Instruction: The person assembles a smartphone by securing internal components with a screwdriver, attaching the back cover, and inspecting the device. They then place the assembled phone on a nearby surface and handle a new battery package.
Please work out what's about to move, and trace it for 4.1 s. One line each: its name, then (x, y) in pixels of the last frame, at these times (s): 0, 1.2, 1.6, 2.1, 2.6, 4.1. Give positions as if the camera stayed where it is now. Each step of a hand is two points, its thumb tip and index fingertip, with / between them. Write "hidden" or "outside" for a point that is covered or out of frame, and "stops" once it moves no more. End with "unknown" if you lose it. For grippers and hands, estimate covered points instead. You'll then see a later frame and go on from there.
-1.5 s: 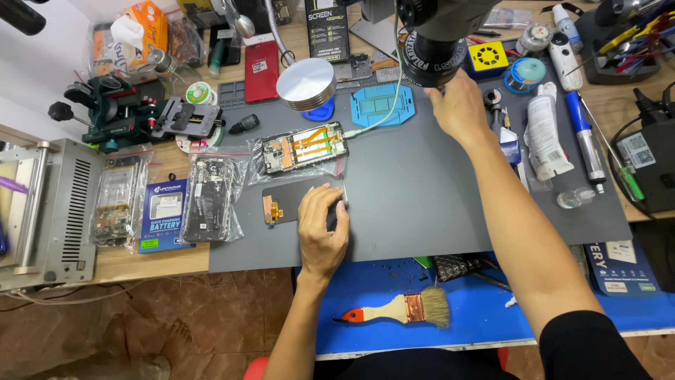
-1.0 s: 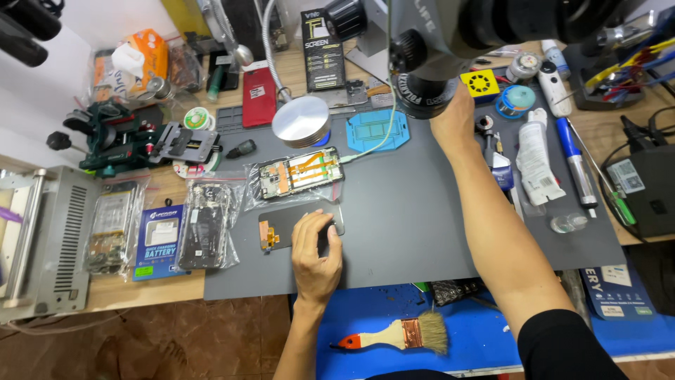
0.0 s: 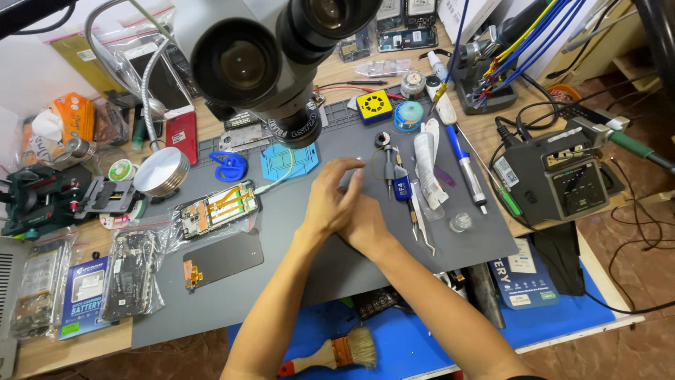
white B-7000 glue tube: (428, 165) (428, 165) (428, 165) (448, 139) (444, 157) (444, 157)
left hand: (359, 172)/(364, 164) (331, 172)/(336, 162) (327, 174)/(332, 162) (339, 178)/(342, 167) (346, 184)/(349, 169) (325, 225)/(331, 215)
right hand: (336, 210)/(341, 212) (346, 121)/(358, 100) (361, 155)/(369, 136) (445, 164)/(465, 150) (439, 179)/(446, 176) (348, 211)/(347, 208)

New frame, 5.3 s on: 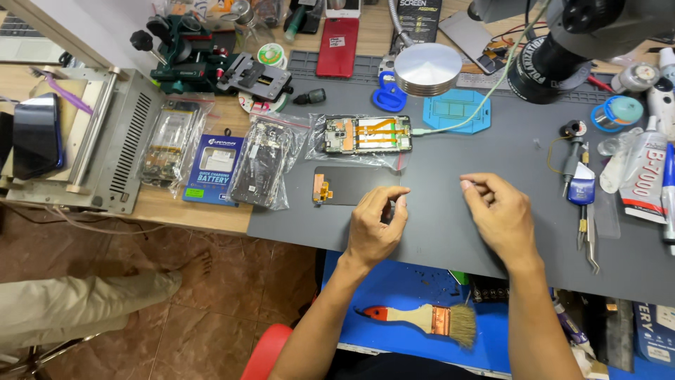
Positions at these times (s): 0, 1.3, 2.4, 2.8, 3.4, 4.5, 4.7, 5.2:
bagged phone frame with white battery: (171, 142) (171, 142) (187, 138) (190, 137) (158, 130) (181, 151) stops
bagged black phone frame: (264, 161) (264, 161) (264, 161) (264, 161) (264, 161) (264, 161) (275, 156) (245, 147)
left hand: (401, 199)/(407, 191) (228, 144)/(201, 138) (202, 148)/(169, 140) (194, 148)/(169, 145) (154, 144)/(136, 142) (301, 180)/(258, 153) (286, 181)/(255, 151) (259, 175)/(223, 147)
right hand: (468, 188)/(464, 182) (454, 193)/(447, 191) stops

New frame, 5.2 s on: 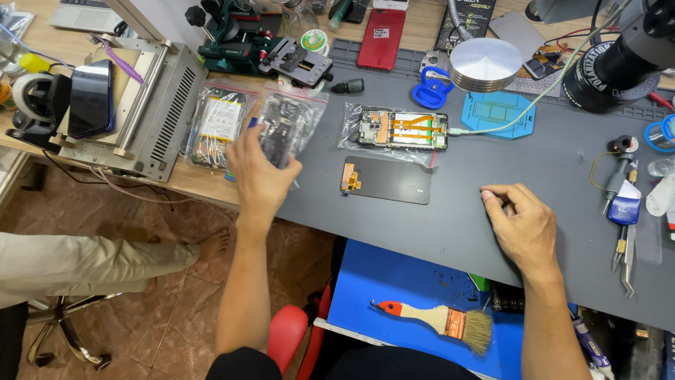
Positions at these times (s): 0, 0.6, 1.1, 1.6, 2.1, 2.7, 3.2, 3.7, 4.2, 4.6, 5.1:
bagged black phone frame: (284, 129) (211, 113) (208, 124) stops
blue battery box: (253, 151) (253, 151) (271, 146) (250, 136) (255, 137) (269, 137) (271, 144) (270, 149) stops
left hand: (292, 158)/(261, 127) (214, 126)/(195, 112) (298, 158)/(250, 133) (248, 128)/(237, 107) (213, 128)/(250, 102) (293, 150)/(259, 120) (297, 146)/(262, 131) (327, 145)/(315, 126) (333, 151)/(328, 138) (337, 150)/(334, 139) (372, 170)/(379, 162)
right hand: (489, 196)/(483, 195) (489, 196)/(482, 193) (490, 197)/(483, 193) (491, 196)/(482, 195) (489, 196)/(482, 195) (487, 197)/(479, 195) (483, 195)/(481, 192) (478, 186)/(474, 178) (458, 144)/(457, 128) (499, 196)/(493, 190) (498, 200)/(492, 196)

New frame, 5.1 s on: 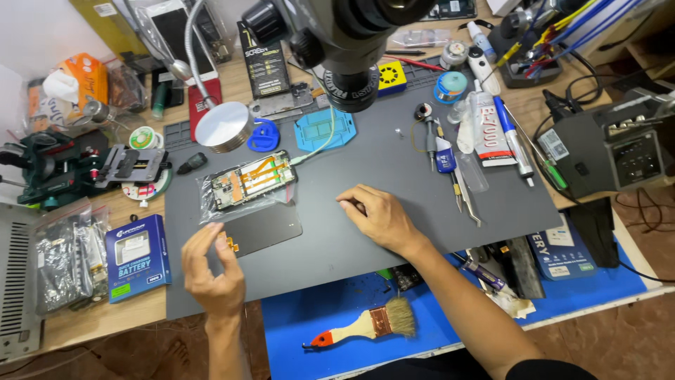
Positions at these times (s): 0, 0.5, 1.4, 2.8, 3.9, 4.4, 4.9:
phone display panel with flex cable: hidden hidden (496, 260) (491, 283) (485, 283) (366, 227) (362, 217)
large grey work mat: (335, 190) (335, 190) (350, 199) (341, 197) stops
left hand: (217, 239)/(219, 229) (312, 238)/(305, 222) (356, 242)/(353, 241) (366, 271)/(359, 249) (457, 284)/(459, 273) (327, 236)/(323, 217) (324, 237)/(307, 209)
right hand: (345, 205)/(341, 204) (454, 191)/(459, 175) (527, 253)/(525, 256) (487, 262)/(500, 256) (505, 332)/(511, 244) (399, 225)/(396, 195) (415, 205)/(401, 194)

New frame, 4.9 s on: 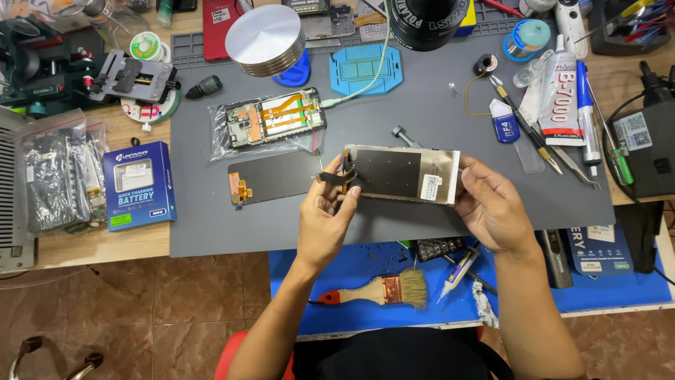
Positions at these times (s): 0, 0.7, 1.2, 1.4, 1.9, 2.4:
phone display panel with flex cable: (401, 175) (386, 186) (378, 199) (373, 201) (368, 201) (364, 203)
left hand: (356, 191)/(340, 157) (365, 190)/(368, 177) (360, 187)/(362, 178) (362, 191)/(363, 179) (354, 191)/(356, 188) (352, 191)/(354, 193)
right hand: (466, 171)/(448, 157) (427, 178)/(422, 156) (403, 179)/(402, 168) (384, 178)/(381, 177) (379, 172)/(374, 166) (364, 174)/(363, 181)

